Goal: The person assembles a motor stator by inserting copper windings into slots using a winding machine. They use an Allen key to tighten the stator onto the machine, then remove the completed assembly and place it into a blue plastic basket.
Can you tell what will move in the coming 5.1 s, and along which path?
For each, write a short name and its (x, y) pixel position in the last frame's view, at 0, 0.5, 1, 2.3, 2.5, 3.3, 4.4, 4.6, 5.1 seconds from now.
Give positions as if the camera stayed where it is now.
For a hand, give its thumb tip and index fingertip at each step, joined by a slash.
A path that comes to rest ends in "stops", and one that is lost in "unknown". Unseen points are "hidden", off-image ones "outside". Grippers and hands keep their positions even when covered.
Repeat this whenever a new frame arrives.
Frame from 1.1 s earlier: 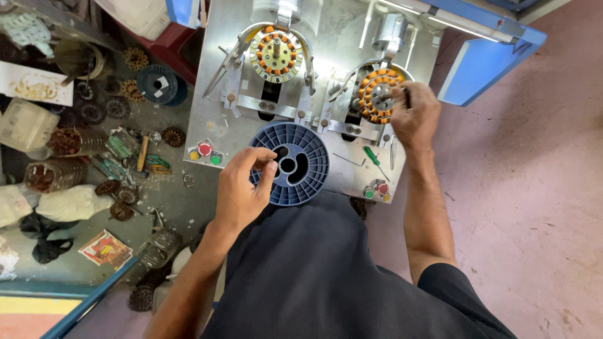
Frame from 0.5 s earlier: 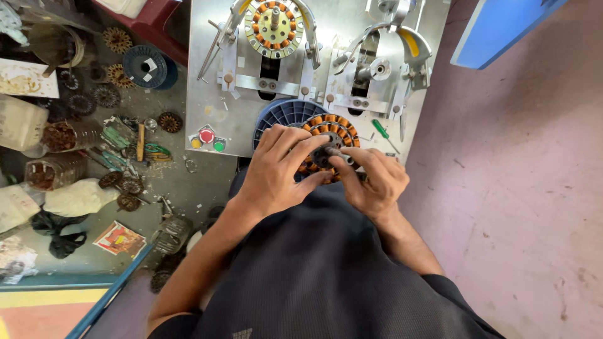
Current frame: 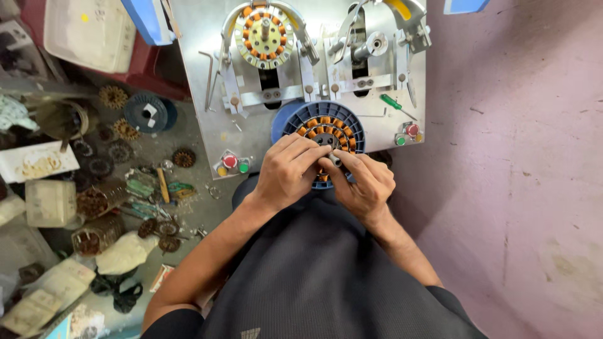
copper-wound stator with steel shaft: (325, 144) (317, 149) (317, 152) (320, 148) (319, 149) (328, 169) (331, 153) stops
left hand: (316, 160)/(326, 148) (315, 161)/(315, 154) (322, 166)/(325, 152) (345, 163)/(333, 156) (337, 161)/(328, 157) (289, 168)/(298, 166) (305, 167)/(303, 151) (302, 167)/(301, 154) (315, 166)/(326, 143)
right hand: (323, 158)/(336, 150) (324, 157)/(328, 149) (331, 157)/(331, 145) (413, 226)/(472, 291) (366, 258)/(443, 308) (315, 237)/(360, 127) (324, 187)/(332, 123) (326, 186)/(327, 125) (323, 175)/(345, 155)

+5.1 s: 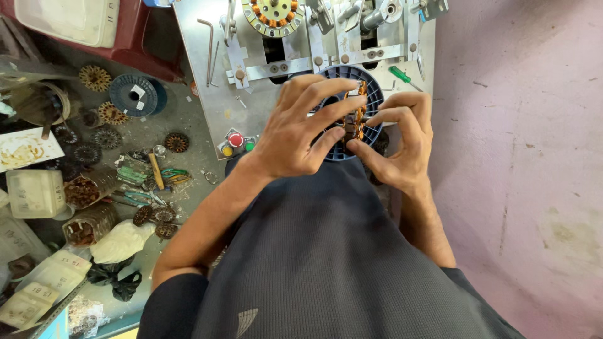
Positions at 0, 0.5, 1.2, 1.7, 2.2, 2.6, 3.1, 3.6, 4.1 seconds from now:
copper-wound stator with steel shaft: (355, 115) (357, 123) (354, 108) (353, 111) (366, 105) (362, 107) (364, 112) (367, 114) (356, 98)
left hand: (344, 130)/(359, 102) (361, 111)/(378, 101) (358, 108)/(348, 103) (299, 116)/(297, 117) (221, 146)/(221, 145) (334, 117)/(337, 118) (319, 114)/(321, 118) (367, 116)/(371, 112) (355, 117)/(354, 113)
right hand: (348, 142)/(373, 119) (370, 129)/(383, 125) (363, 125)/(369, 119) (368, 120)/(365, 112) (334, 144)/(318, 138) (366, 154)/(374, 157) (391, 122)/(402, 120) (410, 109)/(414, 102) (397, 63)/(415, 60)

